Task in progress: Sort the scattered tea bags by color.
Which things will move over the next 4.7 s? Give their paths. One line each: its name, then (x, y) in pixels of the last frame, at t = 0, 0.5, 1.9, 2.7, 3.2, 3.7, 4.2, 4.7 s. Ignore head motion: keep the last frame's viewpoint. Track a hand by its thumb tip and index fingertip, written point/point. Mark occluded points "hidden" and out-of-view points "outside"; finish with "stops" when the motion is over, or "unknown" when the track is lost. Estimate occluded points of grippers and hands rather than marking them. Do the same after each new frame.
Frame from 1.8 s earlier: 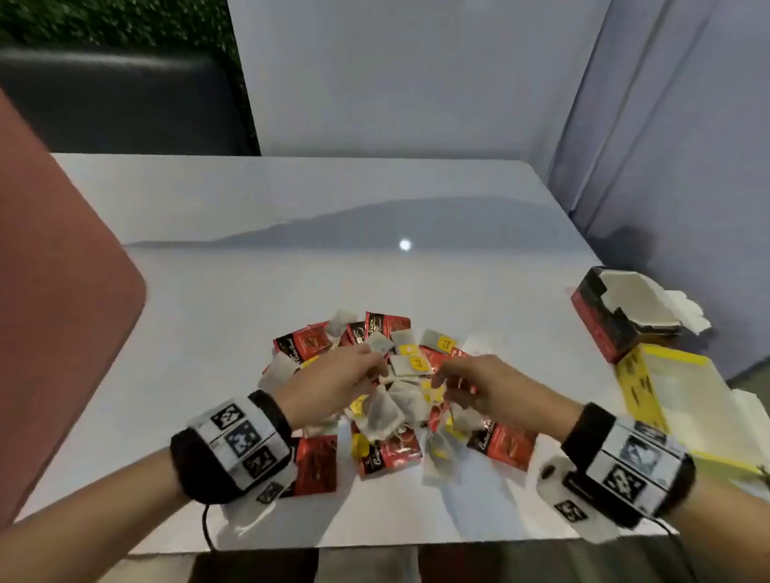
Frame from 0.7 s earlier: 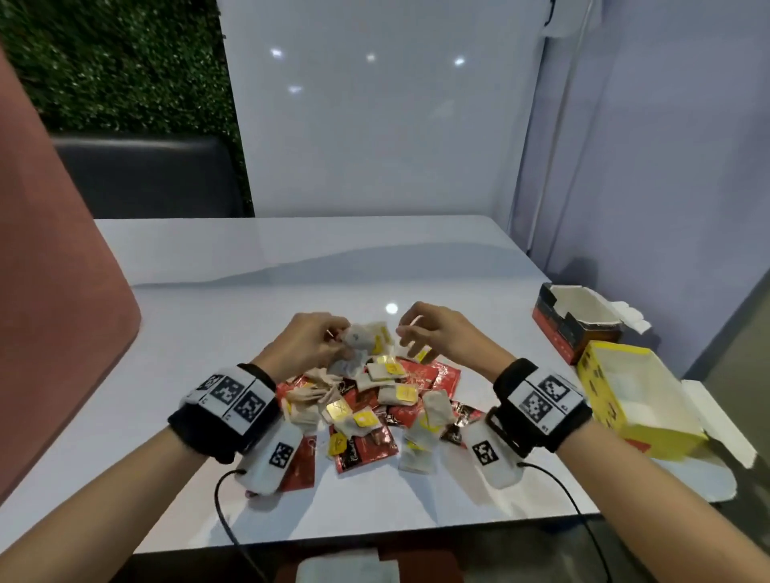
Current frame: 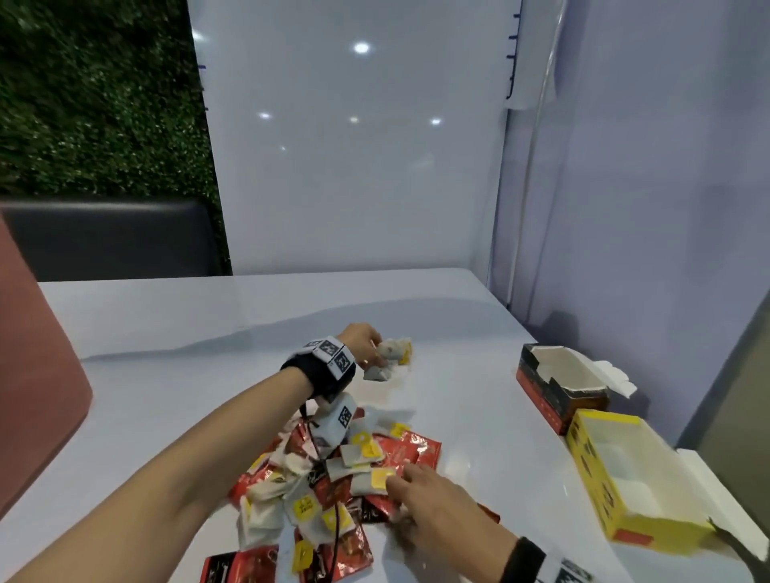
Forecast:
white tea bag with yellow tag: (427, 463) (447, 412) (398, 387) hidden hidden hidden hidden hidden
red tea packet: hidden (341, 415) (319, 392) (228, 403) stops
red tea packet: (415, 452) (415, 452) (432, 422) (261, 354) (258, 391) stops
white tea bag with yellow tag: hidden hidden hidden hidden (356, 454) (350, 448) (342, 358) (407, 386)
white tea bag with yellow tag: hidden (393, 428) (393, 428) (393, 428) (393, 428) (394, 422) (395, 414) (421, 341)
left hand: (382, 364)/(379, 354) (357, 348)/(362, 343) (313, 396)/(309, 390) (218, 384)/(209, 369) (327, 455)/(356, 424) (342, 437)/(357, 432) (331, 356)/(335, 349) (372, 358)/(379, 350)
right hand: (400, 507)/(386, 484) (445, 404)/(448, 404) (439, 413)/(436, 402) (278, 357)/(278, 356) (374, 404)/(362, 400) (377, 417)/(366, 419) (383, 413)/(387, 408) (418, 336)/(419, 332)

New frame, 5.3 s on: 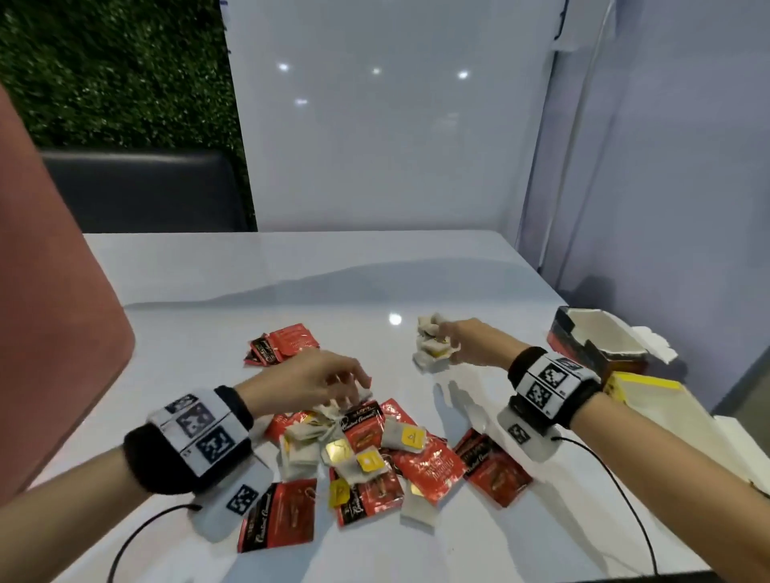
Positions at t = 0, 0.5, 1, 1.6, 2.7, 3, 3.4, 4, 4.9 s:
bunch of red tea packets: (492, 466) (491, 469) (509, 417) (509, 406) (400, 306) (437, 330) (354, 305) (297, 310) (303, 329)
bunch of red tea packets: (430, 466) (435, 468) (387, 380) (384, 415) (299, 320) (277, 325) (282, 340) (285, 346) (274, 349)
left hand: (356, 392)/(368, 389) (438, 472)/(458, 438) (402, 373)/(400, 357) (388, 428)/(399, 409) (295, 316)/(283, 312) (273, 320)/(260, 321) (247, 348)/(233, 329) (292, 366)/(261, 332) (245, 334)/(228, 327)
right hand: (448, 358)/(441, 341) (481, 479)/(488, 437) (499, 417)/(507, 397) (499, 408)/(506, 384) (394, 306)/(396, 297) (430, 326)/(429, 319) (356, 303)/(352, 303) (293, 311)/(302, 306) (322, 339)/(320, 331)

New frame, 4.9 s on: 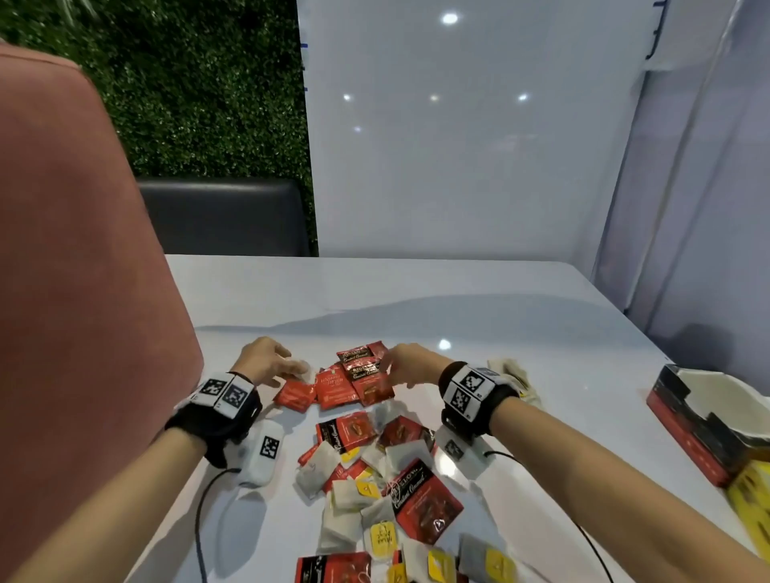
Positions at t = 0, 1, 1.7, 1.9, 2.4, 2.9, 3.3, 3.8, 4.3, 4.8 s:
bunch of white tea bags: (316, 469) (317, 494) (335, 462) (381, 390) (446, 389) (517, 357) (505, 384) hidden hidden hidden
bunch of white tea bags: hidden (407, 443) (401, 453) (460, 386) (531, 382) (567, 362) (543, 357) hidden hidden hidden
bunch of red tea packets: hidden hidden hidden hidden hidden hidden hidden (352, 438) (332, 497) (328, 471)
bunch of red tea packets: hidden hidden hidden hidden hidden hidden hidden hidden (414, 464) (438, 461)
left hand: (307, 370)/(291, 361) (311, 508)/(298, 494) (327, 444)/(325, 455) (386, 379)/(381, 382) (446, 387)/(469, 381) (508, 361)/(514, 360) (393, 384)/(413, 381) (350, 477)/(367, 425) (326, 568)/(346, 477) (319, 462)/(315, 461)
right hand: (385, 381)/(382, 372) (410, 436)/(414, 428) (400, 445)/(401, 424) (464, 384)/(458, 382) (538, 380)/(524, 377) (569, 360)/(568, 357) (547, 357)/(544, 354) (393, 420)/(385, 419) (422, 458)/(418, 446) (437, 438)/(436, 433)

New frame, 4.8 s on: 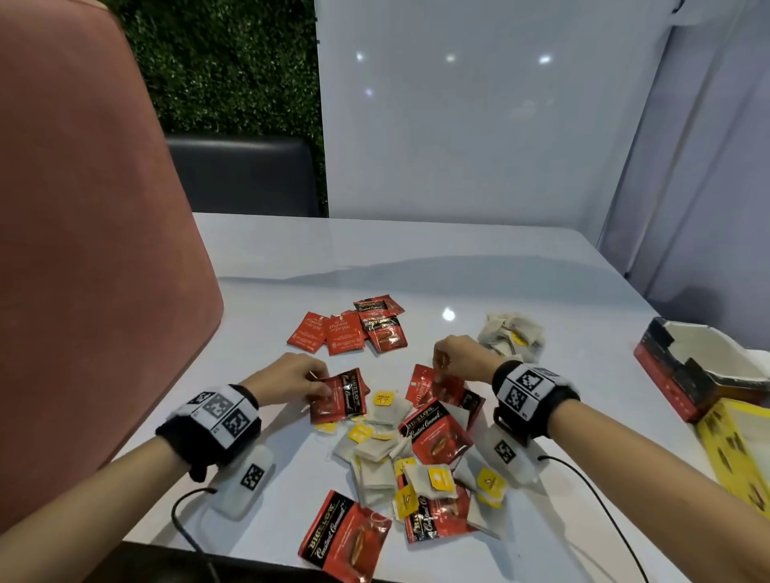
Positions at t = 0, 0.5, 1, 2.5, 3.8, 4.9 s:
bunch of red tea packets: (338, 397) (337, 384) (338, 321) hidden hidden hidden
bunch of red tea packets: (436, 388) (455, 345) (429, 319) hidden (420, 339) (420, 339)
bunch of white tea bags: hidden (337, 410) (337, 410) (343, 345) (496, 353) hidden
white tea bag with yellow tag: (385, 405) (385, 405) (385, 405) (431, 340) (517, 320) hidden
bunch of white tea bags: hidden hidden hidden (374, 469) (374, 469) (387, 459)
bunch of white tea bags: (484, 483) (484, 483) (484, 483) (484, 483) (484, 483) (510, 447)
left hand: (330, 388)/(326, 389) (340, 390)/(339, 373) (337, 325)/(333, 320) (358, 359)/(359, 338) (338, 494)/(352, 417) (379, 467)/(400, 440)
right hand: (436, 375)/(435, 371) (461, 317)/(458, 318) (436, 310)/(433, 311) (421, 348)/(427, 333) (517, 319)/(509, 297) (510, 457)/(503, 448)

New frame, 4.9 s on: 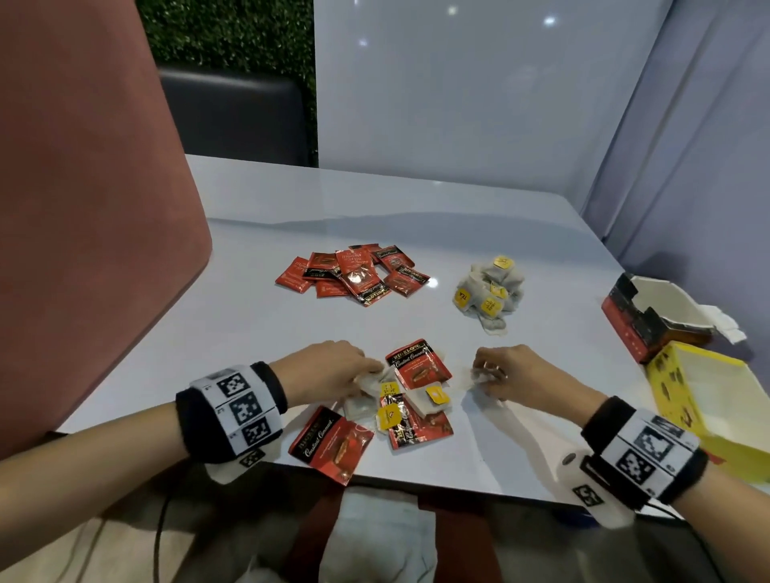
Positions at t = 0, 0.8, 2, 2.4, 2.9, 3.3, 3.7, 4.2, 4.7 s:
bunch of white tea bags: (372, 382) (462, 244) hidden hidden hidden hidden hidden hidden hidden
bunch of white tea bags: (484, 375) (540, 253) hidden hidden hidden hidden hidden hidden hidden
red tea packet: (331, 444) (331, 444) (346, 446) (355, 392) (366, 332) (305, 340) (337, 325) (346, 323) (306, 254)
red tea packet: (417, 363) (417, 363) (418, 362) (429, 318) (368, 296) (316, 319) (343, 306) (346, 307) (309, 246)
red tea packet: (419, 424) (419, 424) (419, 424) (419, 424) (419, 424) (401, 415) (420, 318) (364, 310) (308, 239)
left hand: (364, 388)/(384, 367) (464, 238)/(462, 250) (316, 527)/(355, 461) (333, 412)/(358, 404) (359, 304)/(365, 299) (299, 327)/(311, 309) (345, 288)/(345, 304) (342, 314)/(351, 301) (307, 252)/(311, 242)
right hand: (483, 382)/(477, 376) (535, 251)/(533, 246) (410, 366)/(428, 336) (431, 318)/(432, 300) (357, 311)/(380, 275) (407, 447)/(385, 368) (417, 334)/(419, 291) (407, 347)/(392, 301) (451, 373)/(433, 367)

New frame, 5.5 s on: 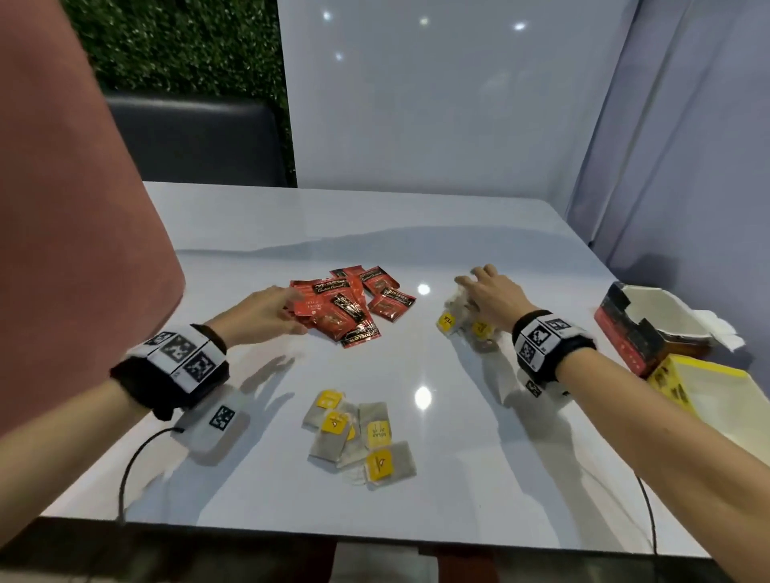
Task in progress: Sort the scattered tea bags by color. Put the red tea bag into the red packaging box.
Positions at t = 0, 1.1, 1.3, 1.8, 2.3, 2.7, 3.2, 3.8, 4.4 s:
bunch of white tea bags: (333, 428) (307, 382) (315, 347) (385, 284) (487, 260) (480, 280) hidden hidden hidden
white tea bag with yellow tag: (389, 464) (466, 319) (488, 269) (471, 295) hidden hidden hidden hidden hidden
pile of red tea packets: hidden (368, 314) (368, 314) (368, 314) (368, 314) (368, 314) (343, 271) (335, 308) (388, 542)
left hand: (307, 329)/(308, 301) (325, 394)/(327, 380) (335, 368)/(332, 348) (394, 298)/(397, 286) (488, 259)/(480, 251) (485, 278)/(471, 246) (332, 342)/(323, 269) (327, 379)/(341, 304) (375, 498)/(386, 397)
right hand: (475, 294)/(461, 276) (478, 329)/(470, 314) (495, 272)/(493, 257) (478, 291)/(473, 279) (541, 339)/(532, 328) (499, 335)/(490, 337) (354, 326)/(360, 266) (354, 362)/(339, 305) (418, 472)/(372, 382)

